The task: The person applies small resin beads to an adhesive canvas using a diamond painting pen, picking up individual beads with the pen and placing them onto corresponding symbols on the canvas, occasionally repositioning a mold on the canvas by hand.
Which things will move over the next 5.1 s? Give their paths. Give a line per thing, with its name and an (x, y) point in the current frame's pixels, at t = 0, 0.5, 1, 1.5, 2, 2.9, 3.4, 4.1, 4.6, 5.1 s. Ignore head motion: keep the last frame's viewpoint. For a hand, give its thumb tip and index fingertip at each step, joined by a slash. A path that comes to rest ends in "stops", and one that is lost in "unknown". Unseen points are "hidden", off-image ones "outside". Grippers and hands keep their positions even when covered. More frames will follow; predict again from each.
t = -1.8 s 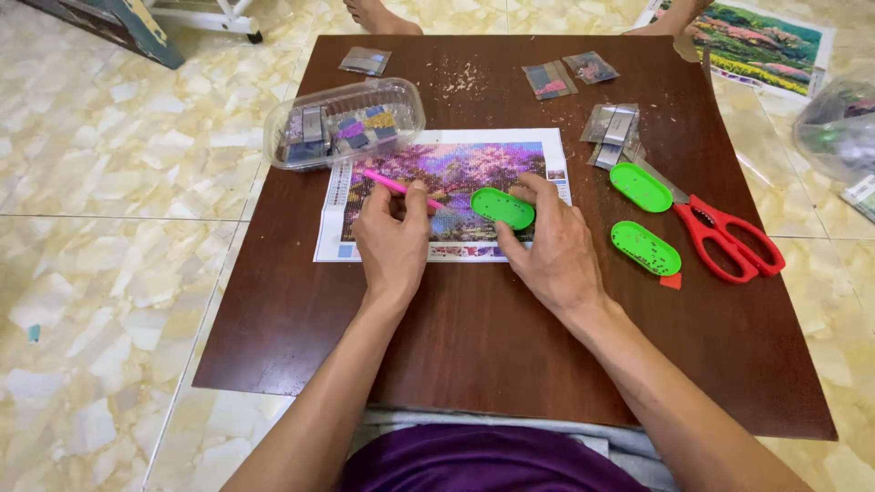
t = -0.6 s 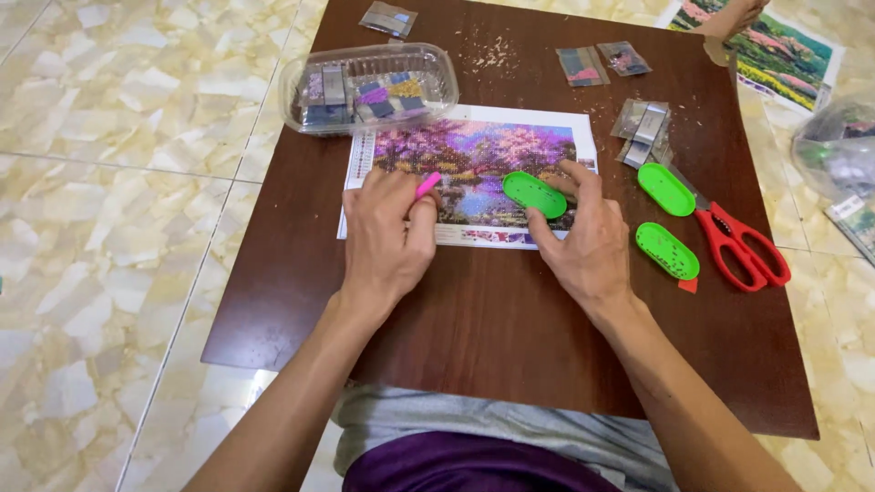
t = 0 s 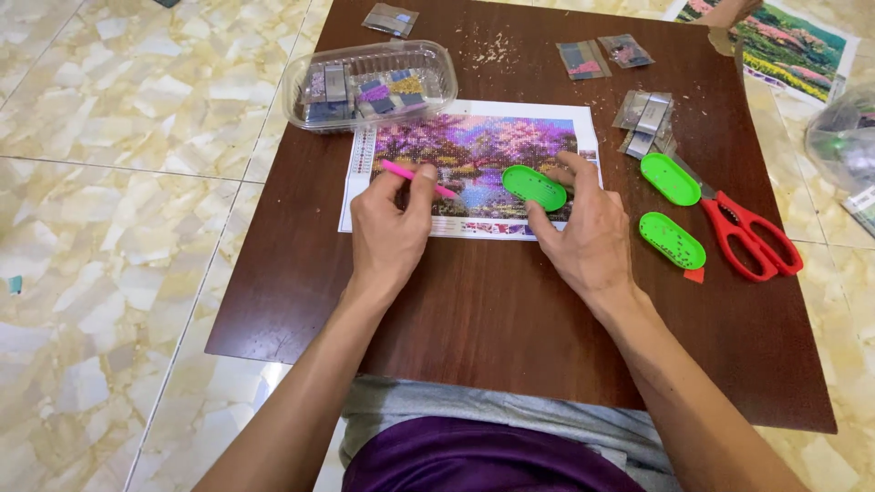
pink diamond painting pen: (418, 179) (442, 194) (438, 189) (460, 223) (477, 229) (475, 233) (476, 226) (574, 245) (609, 276) (623, 249)
green oval bead tray: (535, 187) (532, 189) (533, 187) (537, 186) (537, 187) (553, 191) (559, 187) (551, 195) stops
left hand: (424, 173)/(435, 193) (453, 192)/(457, 204) (453, 185)/(458, 202) (463, 226)/(482, 208) (474, 238)/(491, 224) (474, 243)/(494, 222) (474, 235)/(491, 221) (577, 251)/(596, 238) (635, 265)/(623, 267) (630, 249)/(619, 248)
right hand: (533, 210)/(561, 158) (533, 210)/(559, 160) (532, 210)/(559, 158) (532, 206)/(562, 156) (533, 204)/(559, 153) (545, 211)/(574, 161) (554, 206)/(585, 151) (772, 145)/(680, 143) (752, 160)/(664, 150) (856, 154)/(764, 143)

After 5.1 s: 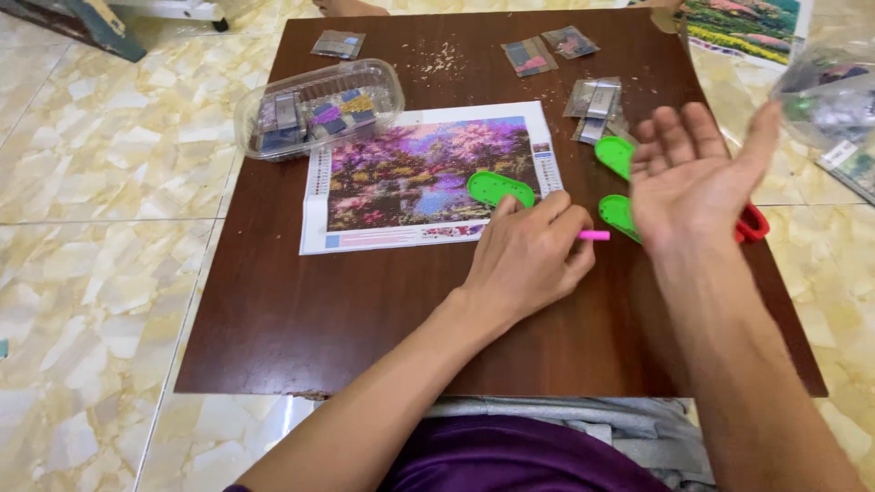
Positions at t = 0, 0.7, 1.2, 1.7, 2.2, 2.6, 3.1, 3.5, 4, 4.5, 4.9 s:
pink diamond painting pen: (576, 235) (594, 195) (444, 160) (402, 173) (386, 177) (379, 183) (381, 163) (379, 172) (384, 173) stops
green oval bead tray: (500, 191) (500, 191) (500, 191) (500, 192) (501, 187) (494, 185) (498, 185) (512, 178) (513, 176) (510, 178) (508, 181)
left hand: (583, 235)/(572, 235) (601, 197)/(597, 198) (457, 164)/(471, 147) (389, 154)/(424, 169) (371, 150)/(407, 174) (363, 160)/(402, 183) (391, 153)/(398, 152) (387, 168)/(394, 160) (398, 167)/(398, 158) stops
right hand: (776, 111)/(694, 112) (810, 131)/(732, 138) (596, 139)/(611, 128) (501, 212)/(513, 164) (500, 209)/(514, 166) (491, 205)/(507, 160) (491, 204)/(510, 159) (507, 200)/(530, 156) (507, 198)/(534, 151) (503, 200)/(530, 154) (500, 204)/(525, 155)

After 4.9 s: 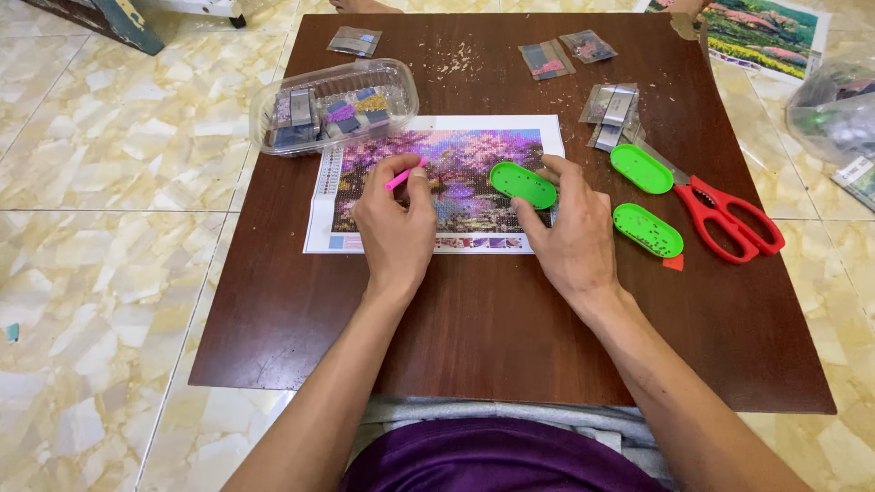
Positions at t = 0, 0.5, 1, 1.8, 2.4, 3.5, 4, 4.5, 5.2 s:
pink diamond painting pen: (406, 175) (404, 172) (400, 170) (384, 166) (371, 169) (372, 172) (400, 173) (457, 189) (441, 186)
green oval bead tray: (524, 184) (512, 192) (509, 193) (508, 197) (508, 199) (510, 195) (526, 184) (504, 204) (516, 188)
left hand: (413, 173)/(416, 159) (405, 163)/(418, 163) (404, 167)/(413, 163) (391, 167)/(393, 159) (373, 167)/(376, 165) (380, 169)/(384, 177) (406, 172)/(412, 172) (469, 191)/(468, 191) (453, 185)/(453, 186)
right hand: (515, 207)/(542, 160) (507, 212)/(533, 160) (505, 214)/(528, 162) (503, 217)/(523, 170) (500, 219)/(519, 172) (505, 214)/(526, 167) (521, 199)/(551, 155) (501, 224)/(513, 172) (507, 210)/(527, 163)

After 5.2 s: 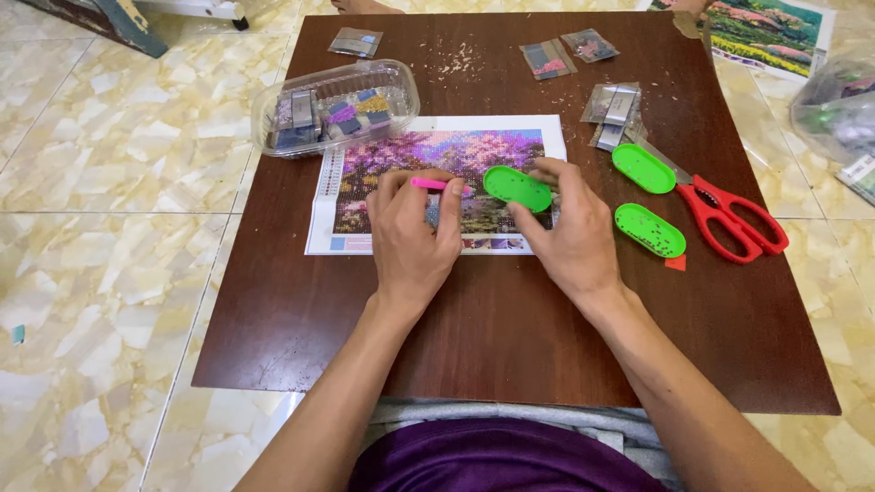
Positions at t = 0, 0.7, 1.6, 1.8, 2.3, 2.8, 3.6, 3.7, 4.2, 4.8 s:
green oval bead tray: (517, 189) (501, 207) (502, 203) (523, 190) stops
right hand: (508, 210)/(528, 163) (499, 227)/(512, 178) (502, 222)/(518, 174) (515, 210)/(540, 163) stops

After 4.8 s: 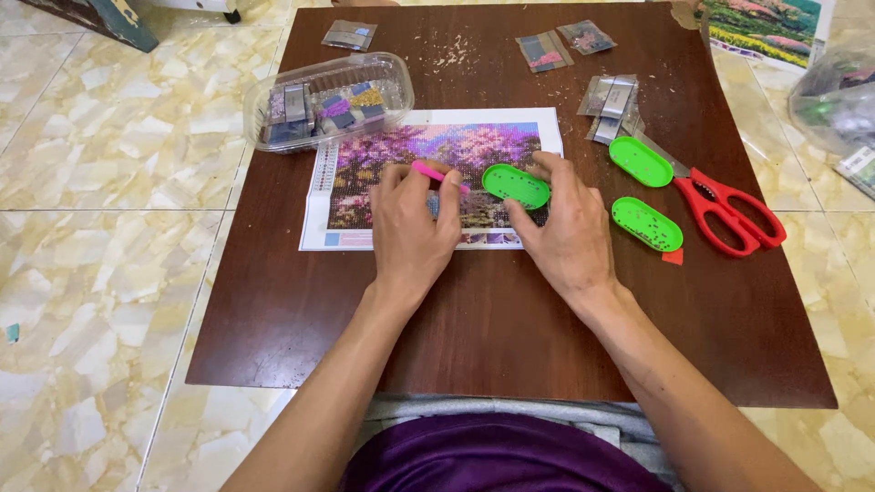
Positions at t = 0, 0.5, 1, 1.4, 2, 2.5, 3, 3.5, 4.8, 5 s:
pink diamond painting pen: (440, 176) (454, 183) (458, 184) (454, 183) stops
green oval bead tray: (515, 186) (496, 199) (495, 201) (495, 202) (515, 185) stops
left hand: (451, 177)/(453, 182) (466, 185)/(467, 185) (468, 186)/(469, 189) (467, 186)/(468, 185) (456, 183)/(458, 191) (457, 184)/(459, 187) (462, 189)/(459, 192) (464, 187)/(462, 194) (459, 183)/(460, 187) (455, 181)/(458, 188)
right hand: (509, 206)/(534, 157) (495, 221)/(509, 163) (493, 224)/(504, 165) (494, 223)/(504, 167) (509, 207)/(534, 155) stops

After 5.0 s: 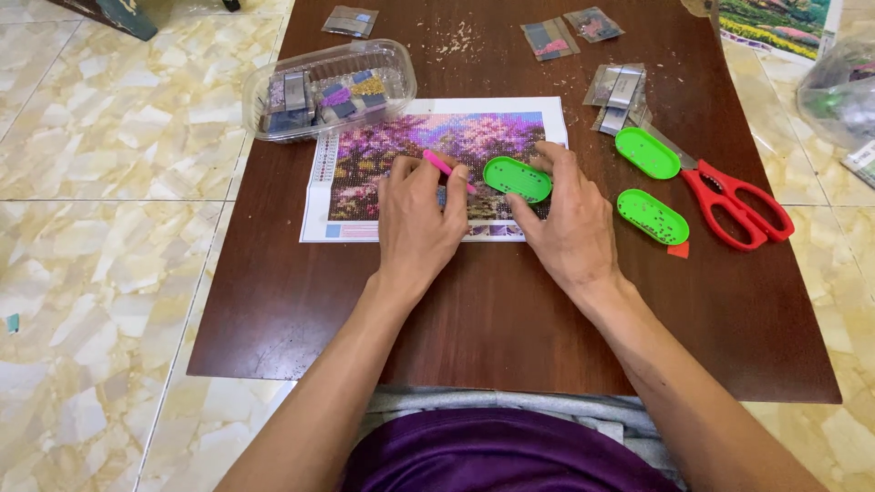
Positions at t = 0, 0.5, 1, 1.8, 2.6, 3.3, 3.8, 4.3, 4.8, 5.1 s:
green oval bead tray: (518, 178) (518, 179) (517, 178) (516, 178) (514, 178) (502, 189) stops
left hand: (457, 171)/(461, 179) (458, 171)/(460, 179) (459, 172)/(461, 180) (454, 170)/(458, 177) (456, 167)/(461, 174) (475, 183)/(474, 187) (470, 181)/(471, 183) (474, 181)/(472, 182) (472, 181)/(469, 183) (462, 173)/(461, 178)
right hand: (512, 203)/(537, 149) (512, 203)/(538, 148) (512, 203)/(538, 149) (511, 201)/(537, 148) (510, 199)/(535, 145) (501, 210)/(516, 153) stops

